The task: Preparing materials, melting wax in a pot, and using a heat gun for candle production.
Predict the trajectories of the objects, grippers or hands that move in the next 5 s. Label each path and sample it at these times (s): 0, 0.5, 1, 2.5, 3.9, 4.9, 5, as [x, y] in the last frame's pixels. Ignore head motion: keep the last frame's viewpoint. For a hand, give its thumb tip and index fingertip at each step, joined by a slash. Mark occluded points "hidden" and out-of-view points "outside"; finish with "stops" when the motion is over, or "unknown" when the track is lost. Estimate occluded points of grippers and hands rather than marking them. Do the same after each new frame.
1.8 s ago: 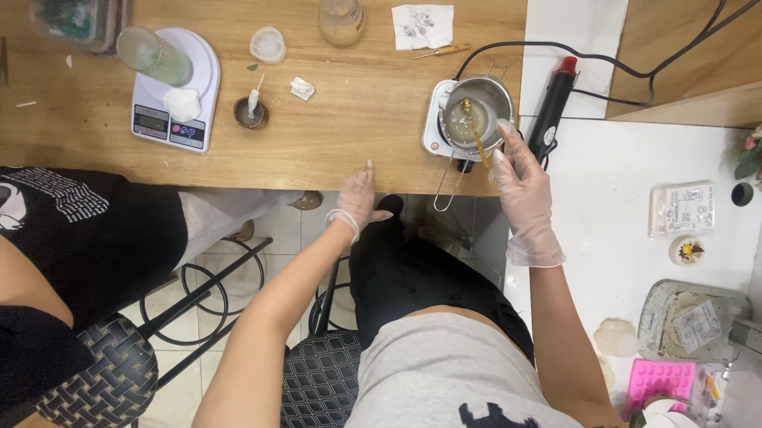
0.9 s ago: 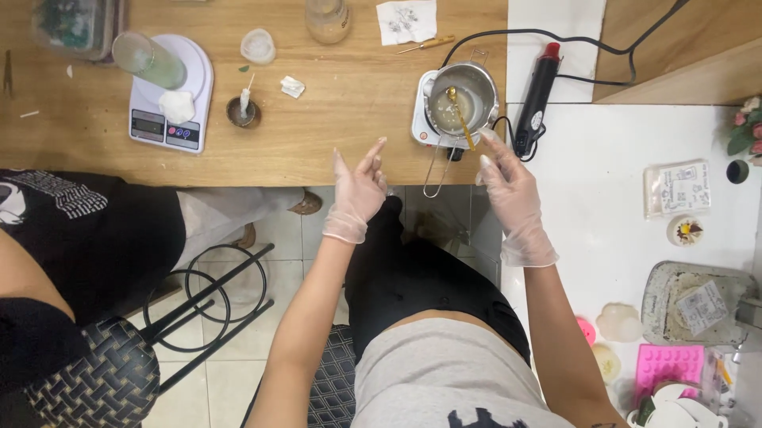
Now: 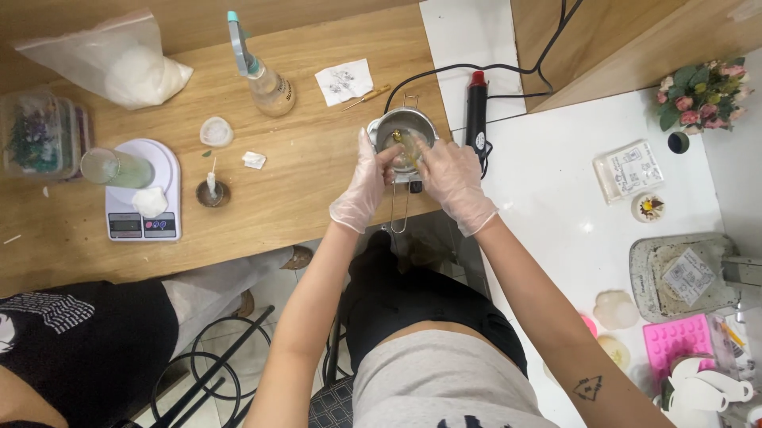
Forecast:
left hand: [360, 134]/[407, 148] [385, 145]/[412, 156] [415, 148]/[410, 142] [292, 155]/[254, 138] [313, 165]/[289, 132] [278, 138]/[317, 129] [316, 134]/[341, 128]
right hand: [418, 165]/[410, 135] [422, 168]/[418, 151] [433, 147]/[433, 152] [428, 168]/[462, 122] [435, 174]/[465, 134] [444, 173]/[469, 136] [447, 174]/[468, 139]

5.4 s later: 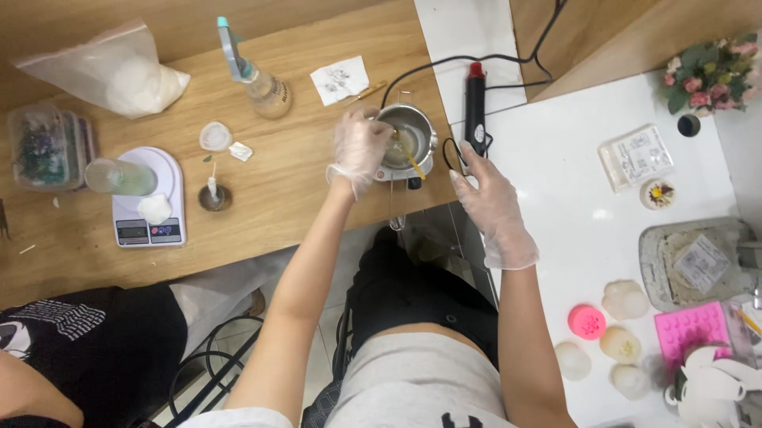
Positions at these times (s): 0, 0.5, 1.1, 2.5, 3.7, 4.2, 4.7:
small steel melting pot with wire handle: [402, 137] [402, 137] [402, 137] [386, 139] [393, 139] [396, 151] [394, 143]
gold stirring spoon: [407, 155] [407, 155] [407, 155] [398, 132] [401, 135] [408, 126] [394, 120]
left hand: [386, 134]/[387, 134] [398, 142]/[388, 142] [375, 199]/[361, 194] [360, 201]/[349, 169] [370, 202]/[361, 168] [394, 199]/[401, 205] [400, 187]/[404, 205]
right hand: [451, 178]/[462, 147] [470, 178]/[474, 156] [418, 176]/[428, 177] [410, 125]/[399, 131] [408, 129]/[403, 134] [419, 133]/[413, 126] [404, 119]/[412, 120]

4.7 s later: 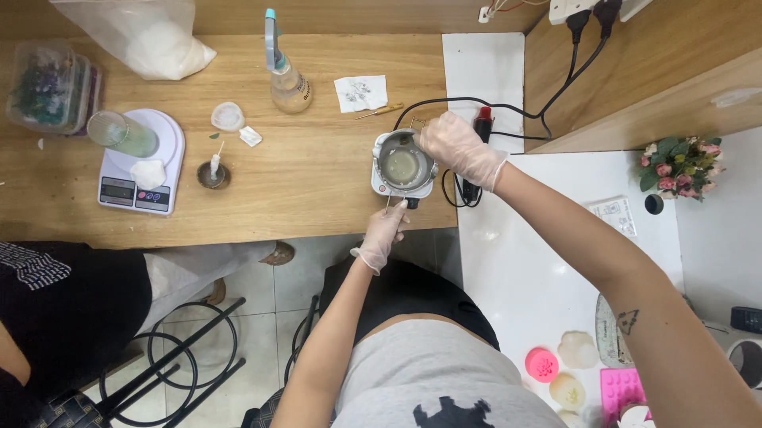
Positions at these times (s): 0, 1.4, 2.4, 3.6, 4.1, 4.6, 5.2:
gold stirring spoon: [414, 138] [428, 124] [429, 125] [425, 126] [426, 124] [425, 125] [420, 135]
left hand: [405, 202]/[404, 220] [389, 190]/[381, 177] [389, 192]/[382, 176] [388, 194]/[381, 183] [388, 194]/[381, 183] [389, 194]/[381, 180] [384, 191]/[376, 179]
right hand: [426, 139]/[433, 141] [447, 131]/[446, 124] [449, 129]/[443, 122] [444, 125]/[437, 124] [449, 123]/[440, 122] [448, 122]/[436, 122] [442, 134]/[439, 131]

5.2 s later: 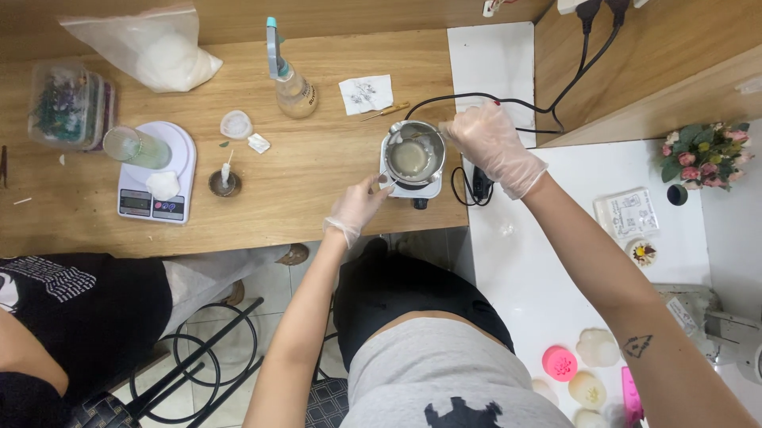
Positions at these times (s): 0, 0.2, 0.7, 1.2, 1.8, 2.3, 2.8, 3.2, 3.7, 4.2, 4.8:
gold stirring spoon: [424, 133] [421, 135] [411, 137] [404, 139] [404, 141] [392, 148] [388, 143] [387, 142] [398, 144] [410, 139] [410, 146]
left hand: [391, 191]/[383, 180] [390, 190]/[376, 175] [378, 191]/[366, 173] [376, 194]/[374, 166] [376, 194]/[374, 167] [379, 196]/[377, 170] [375, 198]/[371, 183] [375, 200]/[368, 196] [382, 194]/[378, 171] stops
right hand: [447, 132]/[443, 129] [450, 132]/[441, 130] [441, 148]/[421, 130] [431, 149]/[414, 135] [428, 152]/[411, 136] [392, 182]/[397, 159] [388, 170]/[392, 163] [386, 167]/[390, 162] [416, 154]/[415, 153] [435, 154]/[420, 137] [430, 156]/[419, 147]

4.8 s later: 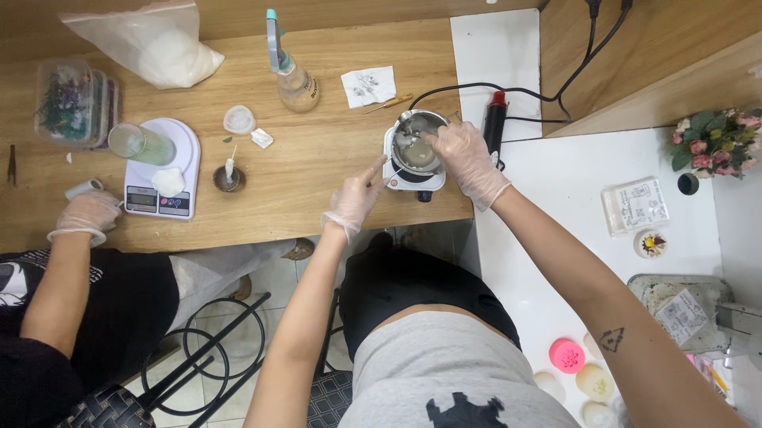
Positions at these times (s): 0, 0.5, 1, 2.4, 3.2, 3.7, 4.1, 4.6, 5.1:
gold stirring spoon: [416, 134] [419, 129] [423, 130] [433, 146] [461, 149] [447, 154] [450, 152] [420, 166] [414, 155]
left hand: [386, 184]/[385, 157] [385, 179]/[385, 155] [374, 162]/[384, 136] [371, 139]/[386, 118] [397, 193]/[392, 192] [410, 194]/[413, 202] [397, 192]/[405, 198] [426, 196]/[427, 204] [428, 193]/[430, 206]
right hand: [436, 145]/[425, 135] [436, 138]/[428, 128] [436, 139]/[428, 132] [442, 153]/[435, 149] [481, 152]/[480, 154] [471, 157]/[471, 161] [462, 163]/[463, 163] [436, 175]/[438, 175] [430, 167]/[424, 160]

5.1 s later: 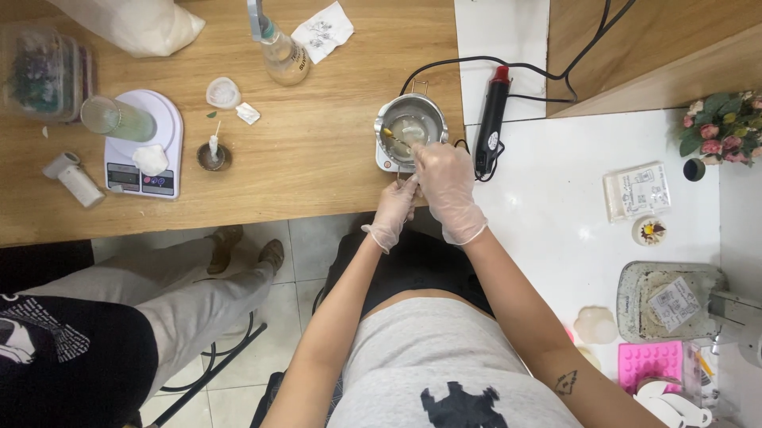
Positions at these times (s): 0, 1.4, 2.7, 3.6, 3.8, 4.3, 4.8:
gold stirring spoon: [399, 139] [382, 140] [405, 144] [409, 140] stops
left hand: [416, 177]/[417, 191] [430, 191]/[438, 184] [423, 179]/[441, 178] [429, 181]/[437, 180] [426, 179]/[439, 178] [428, 179]/[443, 182] [425, 184]/[438, 184]
right hand: [416, 153]/[411, 145] [401, 175]/[398, 158] [415, 152]/[414, 144] [420, 146]/[419, 144] stops

